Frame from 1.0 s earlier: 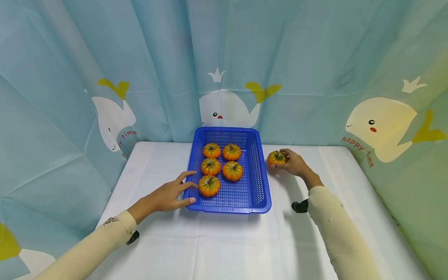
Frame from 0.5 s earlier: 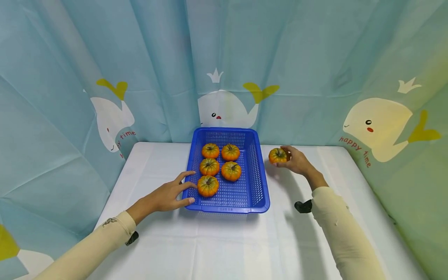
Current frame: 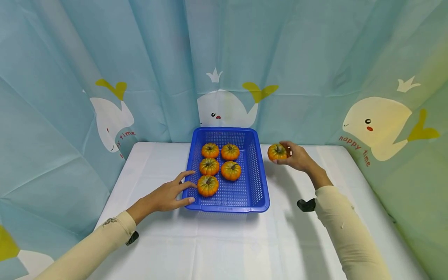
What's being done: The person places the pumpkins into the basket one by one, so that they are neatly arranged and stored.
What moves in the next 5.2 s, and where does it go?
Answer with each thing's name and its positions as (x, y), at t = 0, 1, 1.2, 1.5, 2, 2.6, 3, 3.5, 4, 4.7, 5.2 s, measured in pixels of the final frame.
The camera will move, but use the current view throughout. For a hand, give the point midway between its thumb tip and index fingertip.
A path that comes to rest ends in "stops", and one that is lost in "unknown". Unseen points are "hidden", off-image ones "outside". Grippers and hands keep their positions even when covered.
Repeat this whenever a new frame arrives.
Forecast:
small orange pumpkin: (277, 152) (274, 147) (271, 146) (267, 146) (259, 145) (246, 145) (240, 147) (234, 150) (232, 151) (231, 154) (231, 158)
right hand: (287, 152) (282, 146) (279, 145) (275, 145) (267, 146) (254, 145) (248, 146) (243, 149) (241, 150) (240, 155) (241, 156)

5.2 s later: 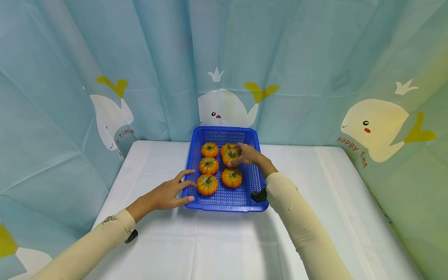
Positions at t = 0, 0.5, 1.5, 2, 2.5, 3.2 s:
small orange pumpkin: (231, 157) (231, 160) (228, 163) stops
right hand: (240, 155) (239, 158) (240, 162) (240, 164) (240, 164) (240, 158)

